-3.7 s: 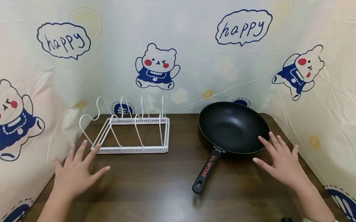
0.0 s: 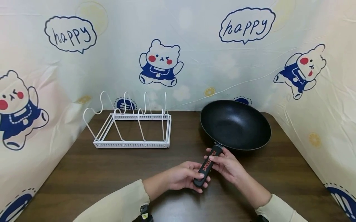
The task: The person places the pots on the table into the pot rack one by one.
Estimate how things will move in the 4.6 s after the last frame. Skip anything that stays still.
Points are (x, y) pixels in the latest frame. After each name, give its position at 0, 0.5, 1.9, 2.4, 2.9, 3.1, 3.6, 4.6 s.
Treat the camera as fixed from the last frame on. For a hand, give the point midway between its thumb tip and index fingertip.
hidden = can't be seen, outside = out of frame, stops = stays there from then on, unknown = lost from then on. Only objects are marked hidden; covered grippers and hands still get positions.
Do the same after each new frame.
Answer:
black wok with handle: (234, 127) (235, 125) (219, 108) (214, 108) (210, 110) (214, 110) (225, 110) (217, 99)
left hand: (202, 174) (205, 180) (202, 178) (199, 184) (199, 188) (198, 187) (197, 185) (186, 178)
right hand: (208, 152) (209, 153) (201, 150) (197, 155) (195, 159) (194, 157) (197, 156) (187, 147)

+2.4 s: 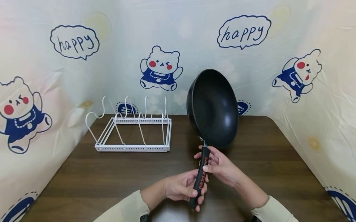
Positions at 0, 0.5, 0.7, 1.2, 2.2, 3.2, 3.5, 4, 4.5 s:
black wok with handle: (212, 111) (209, 113) (213, 113) (224, 113) (216, 103) (185, 94) (174, 97) (152, 105) (152, 111)
left hand: (198, 186) (199, 190) (197, 189) (197, 188) (186, 180) (161, 177) (161, 180) (161, 185) (161, 189)
right hand: (196, 157) (195, 162) (193, 160) (196, 159) (187, 149) (159, 145) (155, 153) (152, 163) (152, 167)

